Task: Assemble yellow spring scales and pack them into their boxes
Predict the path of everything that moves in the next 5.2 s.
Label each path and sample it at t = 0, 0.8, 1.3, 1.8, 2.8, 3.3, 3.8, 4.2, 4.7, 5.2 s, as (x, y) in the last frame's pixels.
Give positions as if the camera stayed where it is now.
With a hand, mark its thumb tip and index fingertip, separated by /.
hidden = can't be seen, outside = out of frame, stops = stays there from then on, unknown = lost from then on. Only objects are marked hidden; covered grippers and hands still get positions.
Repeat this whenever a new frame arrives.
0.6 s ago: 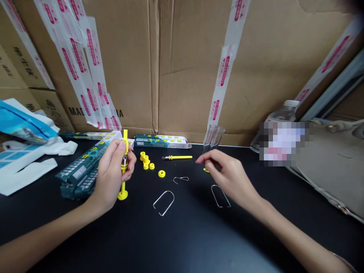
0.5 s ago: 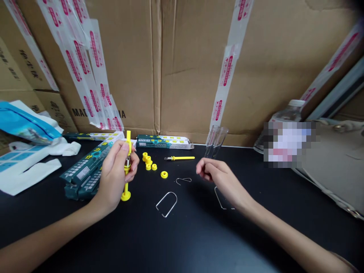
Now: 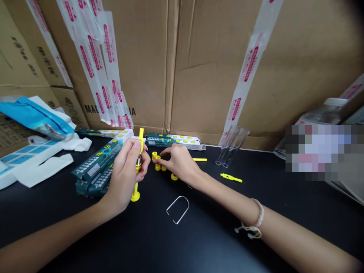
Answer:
yellow spring scale rod with spring and hook: (139, 163) (141, 163) (142, 163) (141, 163) (161, 192) (162, 190) (160, 183) (164, 186) (166, 190) (169, 196)
yellow flanged end cap: (158, 159) (167, 157) stops
left hand: (141, 142)/(146, 152) (144, 143)/(149, 154) (145, 144)/(149, 155) (144, 143)/(147, 153) (175, 185)/(174, 196) (176, 183)/(178, 184) (176, 176)/(176, 179) (178, 186)/(182, 182) (180, 191)/(184, 189) (183, 197)/(189, 194)
right hand: (155, 159)/(159, 156) (166, 158)/(165, 151) (152, 157)/(152, 152) (156, 159)/(155, 153) (234, 158)/(222, 141) (303, 129)/(314, 117) (267, 139)/(273, 134) (201, 186)/(200, 179) (198, 191)/(199, 182) (190, 195)/(190, 188)

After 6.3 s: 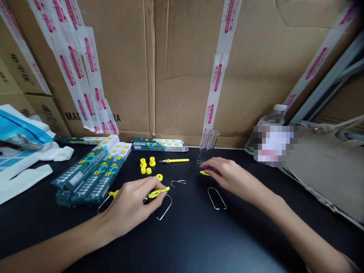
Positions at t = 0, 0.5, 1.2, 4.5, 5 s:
yellow spring scale rod with spring and hook: (147, 197) (133, 179) (133, 183) hidden hidden
flat yellow slotted piece: (205, 173) (203, 165) (198, 169) (194, 171) (194, 171)
left hand: (161, 191)/(162, 194) (151, 171)/(147, 171) (149, 175)/(147, 174) unknown
right hand: (205, 169)/(199, 168) (206, 167)/(204, 168) (203, 170)/(198, 169) (220, 160)/(222, 154) (205, 162)/(208, 153)

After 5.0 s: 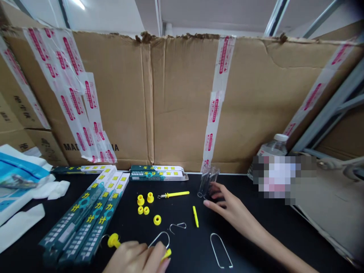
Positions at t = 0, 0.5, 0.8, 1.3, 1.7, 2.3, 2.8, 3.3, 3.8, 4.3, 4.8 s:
yellow spring scale rod with spring and hook: hidden (144, 272) (158, 272) (160, 266) (160, 261) (164, 270) (170, 260) (173, 252) (182, 251) (180, 257) outside
clear plastic tube: (212, 182) (214, 182) (240, 229) (208, 238) (210, 233) (203, 243) (209, 238) (210, 239) (218, 239) (205, 242) outside
right hand: (207, 201)/(210, 186) (211, 193)/(212, 191) (211, 230)/(212, 217) (193, 252)/(192, 229) (198, 246)/(195, 226) (189, 263)/(188, 242) (194, 257)/(192, 239) (194, 255)/(193, 235) (197, 253)/(197, 237) (190, 260)/(190, 240) outside

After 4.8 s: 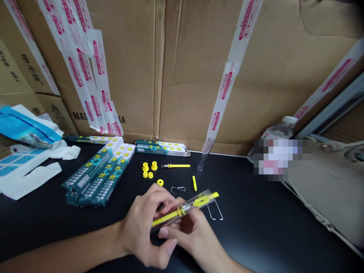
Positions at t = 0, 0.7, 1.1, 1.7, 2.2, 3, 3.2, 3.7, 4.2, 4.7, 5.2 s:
yellow spring scale rod with spring and hook: (181, 212) (180, 199) (184, 192) (191, 187) (195, 185) (196, 189) (195, 188) (199, 192) (194, 199) (172, 180) (176, 183)
clear plastic tube: (182, 211) (182, 198) (200, 185) (209, 181) (208, 181) (196, 190) (195, 189) (199, 192) (194, 199) (172, 180) (176, 183)
left hand: (169, 238)/(174, 203) (171, 218)/(169, 183) (162, 183)/(167, 187) (167, 195)/(174, 180) (175, 199)/(176, 180) (169, 209)/(181, 199) (166, 207)/(179, 200) (175, 220)/(184, 203) (182, 214)/(181, 222) (169, 198)/(174, 208) (169, 201)/(175, 211)
right hand: (160, 236)/(165, 212) (155, 227)/(168, 200) (178, 199)/(186, 184) (190, 190)/(196, 178) (186, 194)/(193, 180) (172, 215)/(181, 195) (172, 210)/(180, 194) (174, 208)/(180, 198) (169, 217)/(173, 199) (176, 220)/(171, 190) (152, 168)/(151, 162)

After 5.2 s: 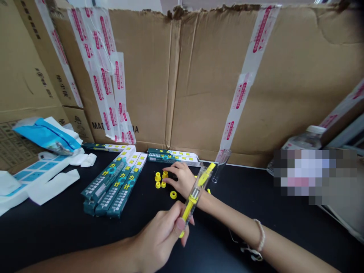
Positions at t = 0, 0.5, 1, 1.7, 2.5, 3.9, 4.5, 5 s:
yellow spring scale rod with spring and hook: (194, 197) (195, 198) (199, 203) (200, 205) (201, 205) (179, 201) stops
clear plastic tube: (194, 197) (195, 198) (199, 203) (200, 205) (201, 205) (181, 200) stops
yellow flanged end cap: (165, 175) (167, 174) (161, 175) hidden hidden (218, 187) (219, 188) (217, 190)
left hand: (188, 217)/(193, 228) (189, 218)/(195, 230) (190, 224)/(193, 239) (190, 225)/(194, 240) (190, 225)/(194, 237) (175, 207)/(176, 200) (175, 206)/(172, 203) (177, 202)/(173, 205)
right hand: (164, 177)/(164, 171) (168, 178)/(164, 172) (159, 178)/(154, 174) (150, 181)/(146, 174) (160, 176)/(158, 173) (222, 190)/(214, 180) stops

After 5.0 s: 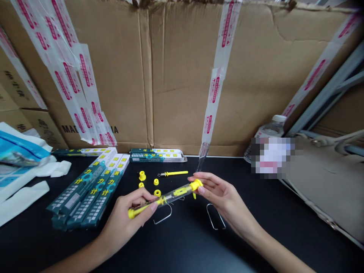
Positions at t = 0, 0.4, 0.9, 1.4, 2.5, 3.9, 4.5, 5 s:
yellow spring scale rod with spring and hook: (162, 200) (162, 199) (162, 203) (162, 202) (159, 201) (159, 210) (160, 207) (161, 206)
clear plastic tube: (163, 199) (163, 199) (162, 203) (162, 202) (159, 201) (158, 211) (160, 207) (161, 206)
yellow flanged end cap: (196, 185) (196, 185) (191, 192) (190, 193) (186, 192) (183, 202) (183, 201) (185, 196)
left hand: (158, 202)/(155, 206) (158, 203)/(155, 202) (157, 205)/(151, 210) (150, 196)/(150, 208) (149, 192)/(157, 201) (156, 201)/(156, 218) (162, 201)/(153, 213) (161, 202)/(165, 200)
right hand: (199, 186)/(194, 176) (197, 188)/(193, 180) (192, 196)/(190, 187) (191, 199)/(190, 188) (190, 197)/(187, 187) (184, 204)/(181, 197) (187, 207)/(189, 200) (187, 202)/(185, 191)

